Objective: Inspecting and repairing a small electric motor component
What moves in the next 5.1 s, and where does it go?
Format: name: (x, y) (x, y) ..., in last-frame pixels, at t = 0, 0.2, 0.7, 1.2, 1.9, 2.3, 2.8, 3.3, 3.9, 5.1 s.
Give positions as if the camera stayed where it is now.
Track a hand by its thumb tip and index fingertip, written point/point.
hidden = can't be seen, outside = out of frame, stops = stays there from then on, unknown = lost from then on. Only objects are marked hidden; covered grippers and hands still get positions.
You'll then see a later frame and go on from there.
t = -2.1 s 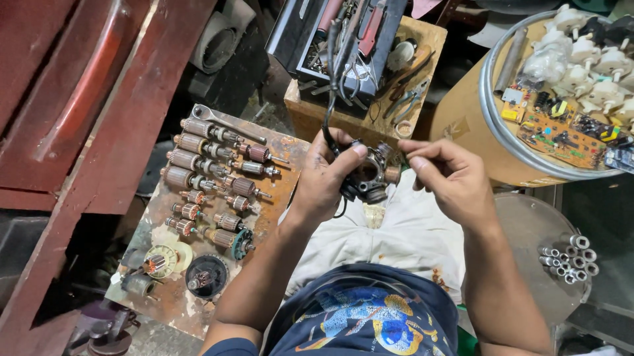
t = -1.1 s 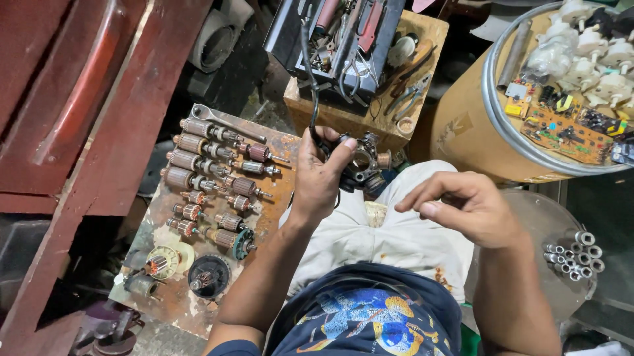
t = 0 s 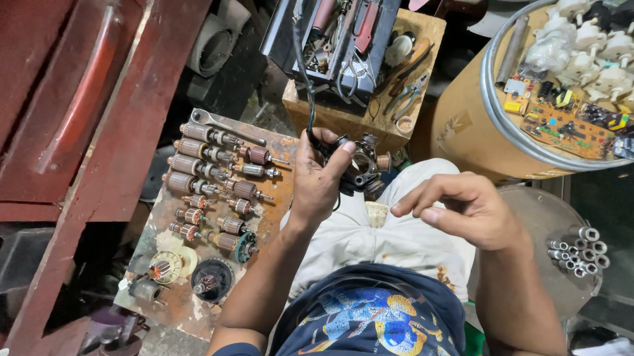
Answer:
motor stator with copper coil and black cable: (359, 164) (367, 173) (367, 174) (367, 174) (362, 168) (366, 174) (369, 178) (371, 183) (354, 169) (361, 163)
left hand: (353, 146)/(338, 140) (360, 153)/(348, 145) (362, 154)/(348, 147) (363, 155)/(349, 147) (356, 149)/(342, 142) (362, 155)/(348, 146) (360, 161)/(348, 149) (362, 165)/(350, 151) (348, 151)/(332, 145) (348, 147)/(334, 137)
right hand: (422, 217)/(419, 219) (412, 166)/(407, 163) (415, 163)/(412, 161) (428, 158)/(423, 157) (408, 191)/(405, 191) (409, 188)/(405, 188) (423, 167)/(421, 164) (433, 163)/(445, 151) (427, 166)/(447, 158) (415, 171)/(404, 131)

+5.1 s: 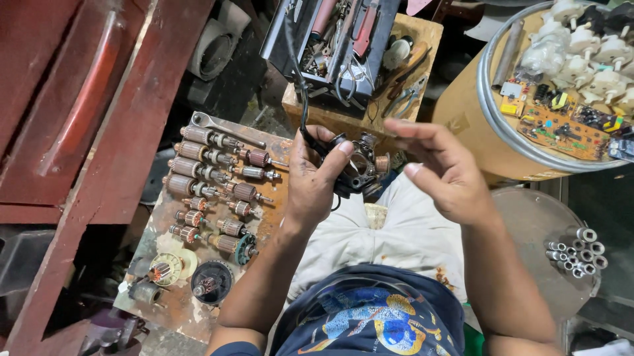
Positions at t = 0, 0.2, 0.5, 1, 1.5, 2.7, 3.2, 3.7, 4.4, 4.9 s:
motor stator with copper coil and black cable: (358, 164) (361, 166) (363, 174) (351, 163) (346, 167) (352, 154) (356, 158) (364, 160) (365, 168) (343, 155)
left hand: (345, 149)/(331, 139) (353, 147)/(336, 139) (355, 155)/(339, 145) (340, 144)/(325, 140) (343, 153)/(327, 149) (345, 132)/(328, 128) (354, 137)/(337, 131) (355, 137)/(343, 132) (359, 146)/(347, 138) (337, 130)/(323, 128)
right hand: (412, 172)/(399, 132) (405, 167)/(393, 155) (397, 161)/(392, 158) (408, 181)/(404, 182) (451, 173)/(446, 167) (397, 184)/(398, 184) (435, 184)/(432, 189) (400, 179)/(390, 145) (414, 161)/(410, 160) (412, 205)/(411, 205)

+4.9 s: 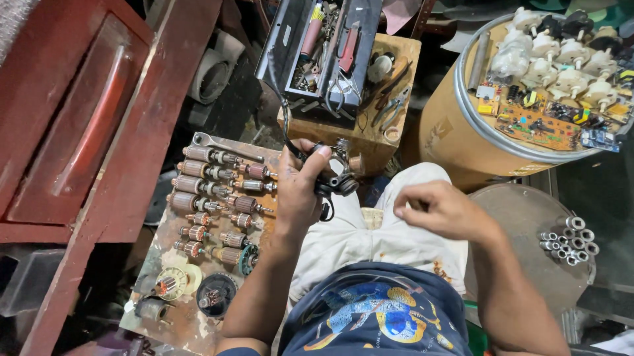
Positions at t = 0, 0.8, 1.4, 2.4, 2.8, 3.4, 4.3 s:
motor stator with copper coil and black cable: (333, 171) (349, 182) (343, 179) (342, 177) (349, 183) (344, 186) (341, 179)
left hand: (325, 148)/(312, 147) (341, 163)/(327, 158) (337, 162)/(322, 157) (337, 158)/(322, 152) (342, 167)/(324, 160) (335, 165)/(324, 158) (331, 157)/(323, 154)
right hand: (402, 215)/(401, 215) (392, 187)/(387, 185) (429, 190)/(426, 187) (385, 202)/(382, 200) (389, 191)/(382, 194) (396, 165)/(389, 162) (375, 191)/(370, 166)

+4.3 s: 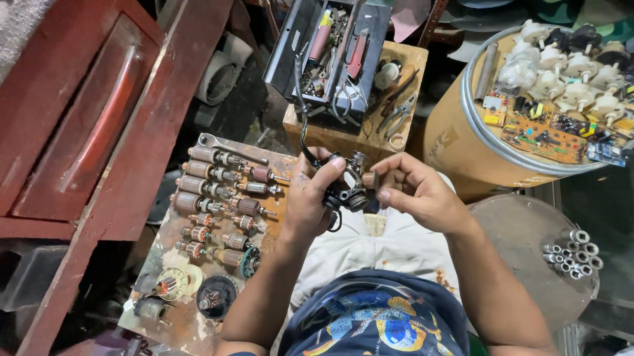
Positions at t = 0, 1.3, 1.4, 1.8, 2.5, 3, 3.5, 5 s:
left hand: (339, 160)/(330, 156) (329, 155)/(316, 154) (327, 155)/(316, 153) (341, 164)/(323, 156) (353, 174)/(341, 165) (325, 150)/(320, 152) (351, 171)/(333, 158) (345, 168)/(335, 161)
right hand: (381, 194)/(377, 170) (397, 205)/(387, 207) (398, 203)/(388, 205) (424, 179)/(413, 183) (439, 150)/(433, 150) (409, 169)/(398, 146) (393, 170)/(387, 169) (385, 181)/(380, 178)

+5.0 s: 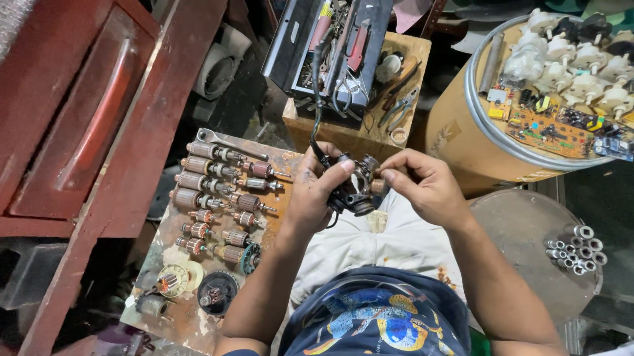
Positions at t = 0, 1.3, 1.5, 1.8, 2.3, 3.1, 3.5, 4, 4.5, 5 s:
motor stator with copper coil and black cable: (355, 185) (357, 197) (347, 181) (332, 182) (350, 181) (342, 176) (345, 173) (343, 176) (353, 177) (351, 185)
left hand: (346, 163)/(335, 156) (365, 185)/(350, 168) (341, 161)/(327, 153) (321, 163)/(325, 155) (338, 157)/(333, 151) (331, 153)/(323, 150) (334, 154)/(317, 149) (330, 155)/(321, 149) (337, 157)/(327, 152) (339, 161)/(333, 154)
right hand: (386, 177)/(381, 173) (418, 145)/(414, 147) (429, 159)/(428, 160) (451, 148)/(449, 150) (386, 192)/(384, 181) (386, 195)/(382, 197) (405, 192)/(398, 195) (406, 198)/(405, 203) (377, 186)/(372, 179) (395, 167)/(391, 164)

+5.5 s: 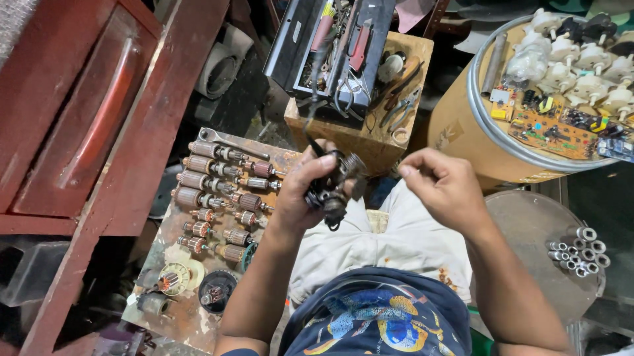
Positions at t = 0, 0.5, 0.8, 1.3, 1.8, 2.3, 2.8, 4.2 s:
motor stator with copper coil and black cable: (335, 183) (316, 158) (335, 170) (358, 190) (329, 185) (320, 160) (358, 175) (355, 175)
left hand: (328, 157)/(329, 153) (304, 130)/(304, 136) (320, 151)/(319, 147) (359, 179)/(343, 161) (326, 164)/(332, 151) (306, 136)/(302, 136) (345, 155)/(331, 148) (348, 165)/(330, 157)
right hand: (407, 173)/(402, 173) (413, 210)/(410, 212) (419, 158)/(417, 135) (406, 186)/(398, 185) (424, 176)/(418, 172) (433, 182)/(429, 176) (387, 191)/(386, 166) (416, 198)/(419, 202)

